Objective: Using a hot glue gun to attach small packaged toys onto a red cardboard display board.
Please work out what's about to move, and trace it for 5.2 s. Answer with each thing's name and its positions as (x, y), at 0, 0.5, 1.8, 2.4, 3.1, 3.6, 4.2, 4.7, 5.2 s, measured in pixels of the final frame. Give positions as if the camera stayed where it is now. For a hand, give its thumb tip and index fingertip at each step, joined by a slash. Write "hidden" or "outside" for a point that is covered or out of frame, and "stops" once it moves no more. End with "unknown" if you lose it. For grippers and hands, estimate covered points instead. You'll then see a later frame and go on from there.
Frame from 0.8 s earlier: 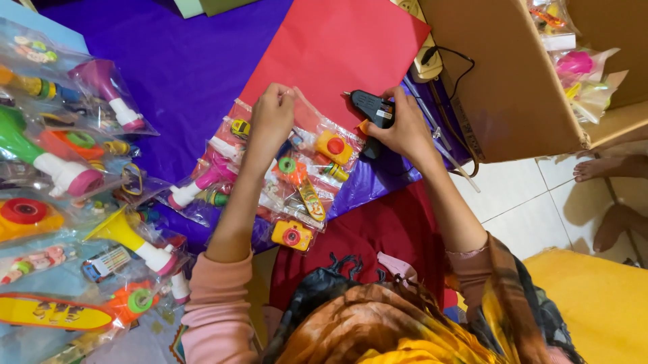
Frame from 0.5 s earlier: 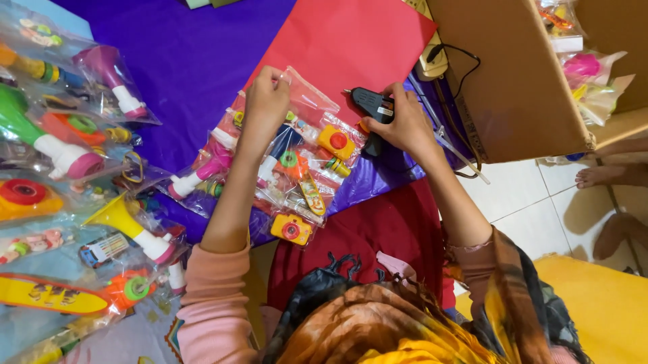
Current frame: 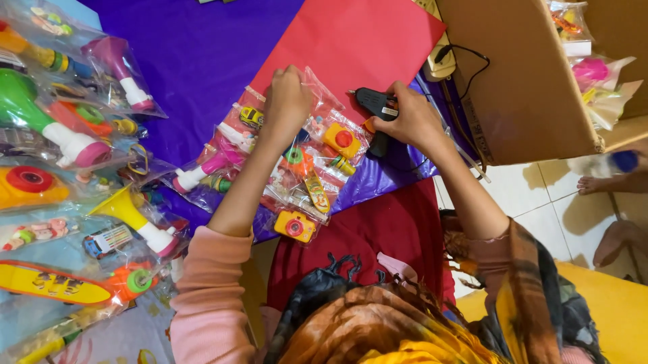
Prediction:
black hot glue gun: (377, 104) (374, 103) (354, 98) (352, 98) (340, 97) (337, 97) stops
bagged orange toy camera: (339, 136) (341, 138) (341, 145) (341, 146) (343, 149) (346, 151) stops
left hand: (301, 89)/(302, 85) (301, 87)/(302, 76) (312, 119)/(298, 108) (316, 129)/(315, 117) (313, 143)/(318, 123) (326, 145)/(315, 119) stops
right hand: (375, 123)/(391, 99) (377, 122)/(388, 98) (355, 116)/(362, 92) (353, 116)/(358, 91) (344, 116)/(347, 89) (343, 115)/(342, 88) (342, 117)/(350, 92) (341, 120)/(349, 83) (340, 121)/(350, 84)

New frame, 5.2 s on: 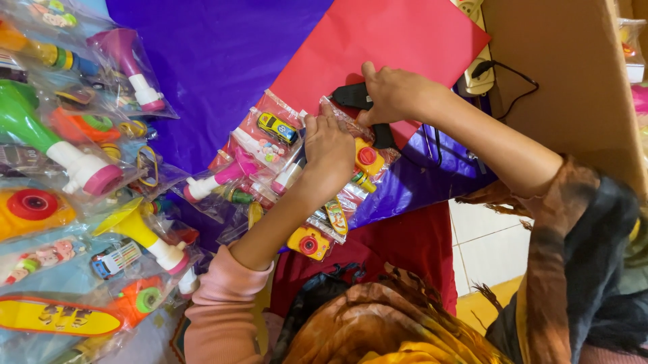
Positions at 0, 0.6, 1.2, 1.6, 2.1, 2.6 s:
black hot glue gun: (359, 97) (355, 94) (353, 97) (354, 96) (367, 93) (400, 104)
left hand: (344, 149)/(332, 120) (340, 152)/(332, 137) (342, 144)/(333, 130) (341, 143)/(331, 134) (336, 144)/(331, 134) (346, 143)/(329, 152)
right hand: (364, 122)/(378, 82) (362, 116)/(368, 82) (352, 116)/(364, 80) (356, 119)/(366, 80) (361, 110)/(384, 79) (399, 126)/(413, 105)

